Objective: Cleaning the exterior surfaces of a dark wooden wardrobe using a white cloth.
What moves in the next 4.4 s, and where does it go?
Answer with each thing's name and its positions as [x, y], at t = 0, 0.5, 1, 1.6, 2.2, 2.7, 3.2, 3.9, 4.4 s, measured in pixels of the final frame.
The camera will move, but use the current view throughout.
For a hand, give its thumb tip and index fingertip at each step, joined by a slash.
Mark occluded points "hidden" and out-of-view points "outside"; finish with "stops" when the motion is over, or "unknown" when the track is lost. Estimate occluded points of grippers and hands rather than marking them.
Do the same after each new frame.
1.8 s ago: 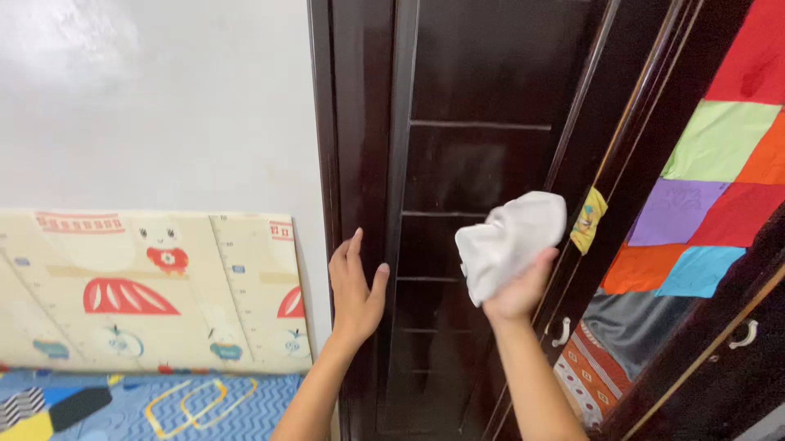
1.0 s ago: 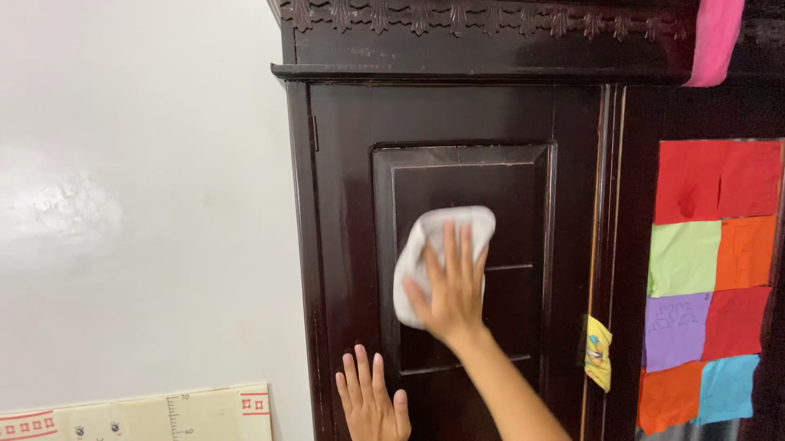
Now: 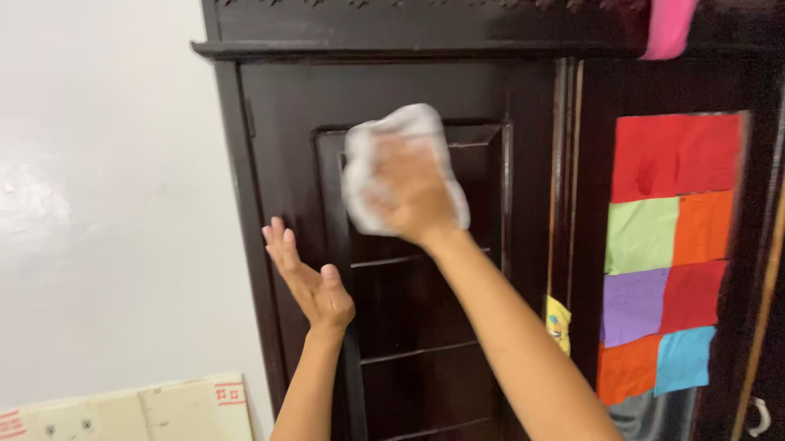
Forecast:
white cloth: [402, 169] [367, 193] [354, 121] [370, 119] [309, 133] [333, 242] [314, 142] [316, 130] [457, 125]
left hand: [329, 264]/[288, 231] [325, 273]/[284, 240] [314, 272]/[271, 242] [329, 277]/[289, 247] [288, 297]/[248, 265] [269, 319]/[236, 275] [285, 323]/[250, 278] [293, 323]/[257, 280] [339, 305]/[310, 263]
right hand: [366, 190]/[379, 148] [327, 217]/[333, 178] [308, 116]/[335, 88] [323, 115]/[346, 86] [266, 141]/[275, 97] [293, 276]/[292, 233] [274, 175]/[273, 126] [290, 145]/[297, 110] [420, 110]/[448, 81]

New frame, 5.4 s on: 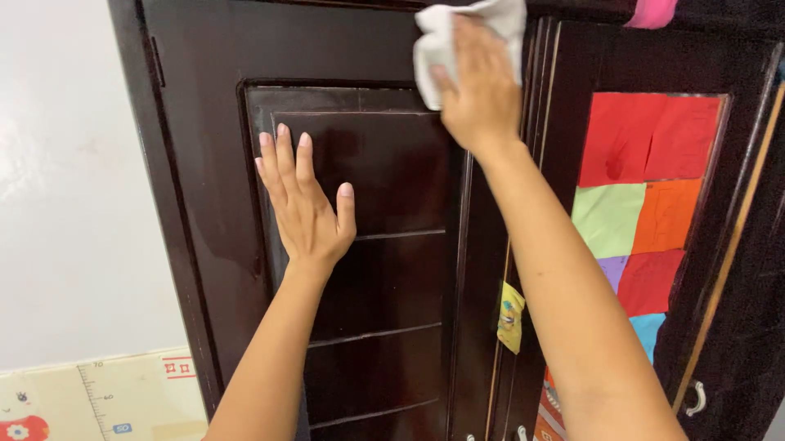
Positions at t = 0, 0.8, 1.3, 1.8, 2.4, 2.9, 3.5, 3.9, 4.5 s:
white cloth: [469, 49] [496, 166] [468, 340] [464, 189] [441, 139] [414, 245] [513, 180] [499, 170] [378, 133]
left hand: [346, 180]/[302, 136] [346, 186]/[310, 143] [365, 206]/[347, 158] [359, 206]/[342, 158] [344, 206]/[316, 147] [363, 209]/[343, 153] [371, 212]/[350, 160] [362, 210]/[340, 156] [251, 241]/[198, 197]
right hand: [431, 69]/[452, 25] [461, 172]/[491, 137] [439, 348]/[471, 313] [430, 202]/[465, 162] [397, 153]/[428, 105] [401, 259]/[403, 238] [483, 182]/[497, 157] [461, 180]/[474, 144] [351, 150]/[355, 98]

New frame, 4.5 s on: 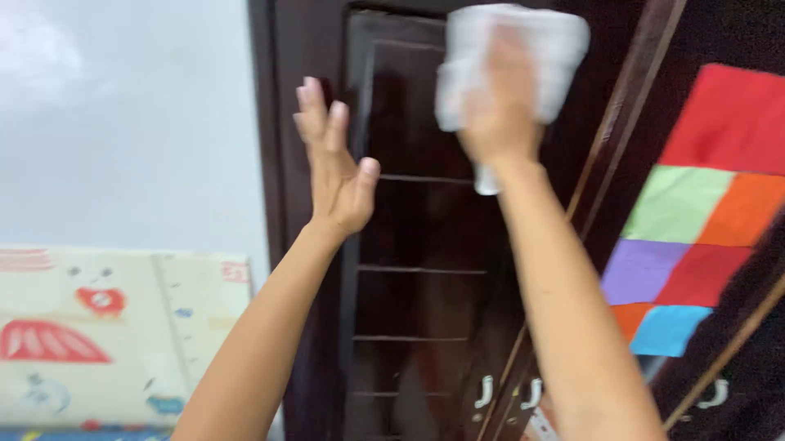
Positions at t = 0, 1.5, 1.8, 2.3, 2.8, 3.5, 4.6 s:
white cloth: [509, 74] [303, 278] [294, 261] [313, 303] [313, 122] [475, 132] [461, 26]
left hand: [379, 166]/[344, 112] [180, 252]/[173, 206] [197, 285]/[179, 247] [209, 293]/[172, 256] [274, 291]/[230, 251] [293, 314]/[261, 272] [311, 278]/[293, 242]
right hand: [473, 89]/[495, 29] [283, 314]/[271, 279] [281, 285]/[251, 255] [272, 311]/[307, 301] [273, 118]/[309, 73] [457, 116]/[514, 107] [424, 5]/outside

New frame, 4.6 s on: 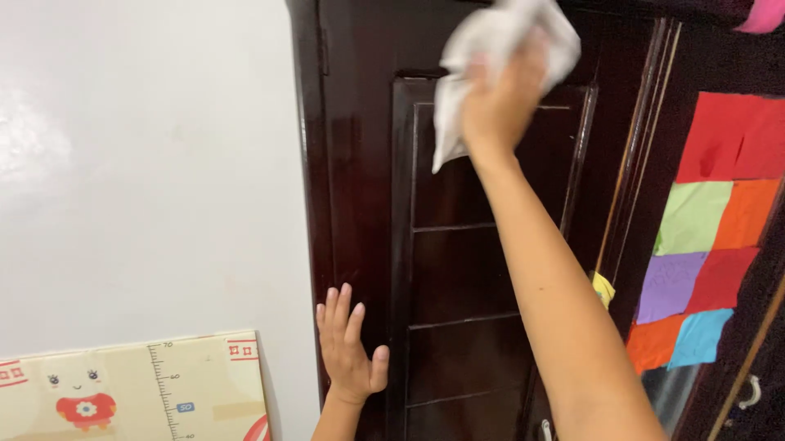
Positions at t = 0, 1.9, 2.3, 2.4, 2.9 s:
white cloth: [505, 67] outside [578, 9] [595, 13] [552, 29]
left hand: [380, 342]/[355, 302] [360, 112]/[326, 58] [358, 113]/[324, 58] [360, 114]/[327, 59] [358, 115]/[328, 65]
right hand: [470, 51]/[515, 21] outside unknown

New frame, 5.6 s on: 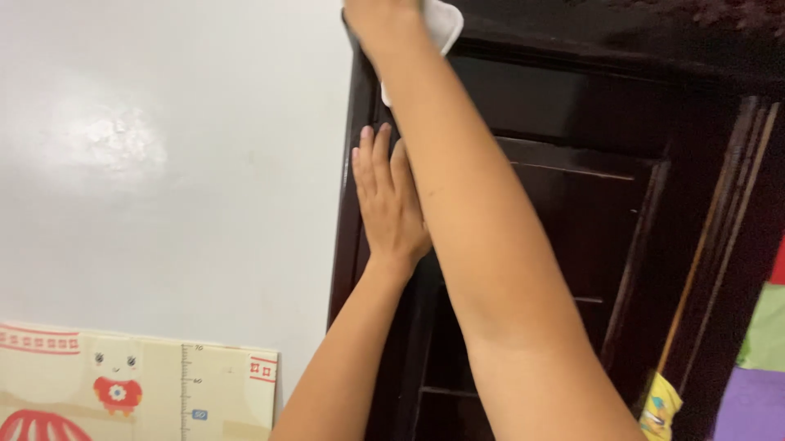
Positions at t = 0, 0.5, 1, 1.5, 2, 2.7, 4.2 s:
white cloth: [432, 31] [499, 60] [576, 94] [665, 133] [679, 208] [659, 270] [439, 388]
left hand: [433, 179]/[405, 135] [425, 179]/[405, 134] [425, 182]/[405, 134] [513, 222]/[518, 171] [503, 230]/[499, 182] [452, 336]/[434, 300] outside/[333, 424]

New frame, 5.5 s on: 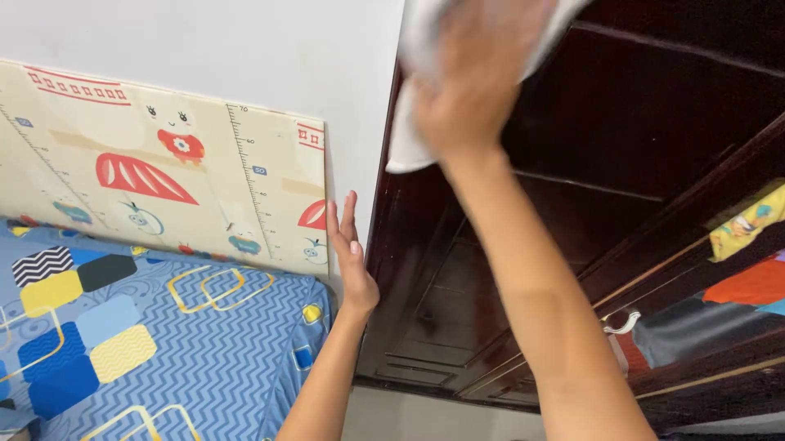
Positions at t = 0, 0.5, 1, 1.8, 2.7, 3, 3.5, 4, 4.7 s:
white cloth: [460, 55] [404, 249] [439, 236] [501, 212] [553, 230] [541, 115] [526, 274] [484, 250] [556, 331]
left hand: [355, 240]/[330, 199] [304, 249]/[273, 213] [337, 240]/[310, 201] [387, 241]/[362, 196] [391, 243]/[356, 203] [381, 245]/[354, 201] [379, 246]/[362, 200] [397, 250]/[363, 207] [401, 251]/[366, 210]
right hand: [428, 68]/[474, 14] [400, 272]/[370, 257] unknown

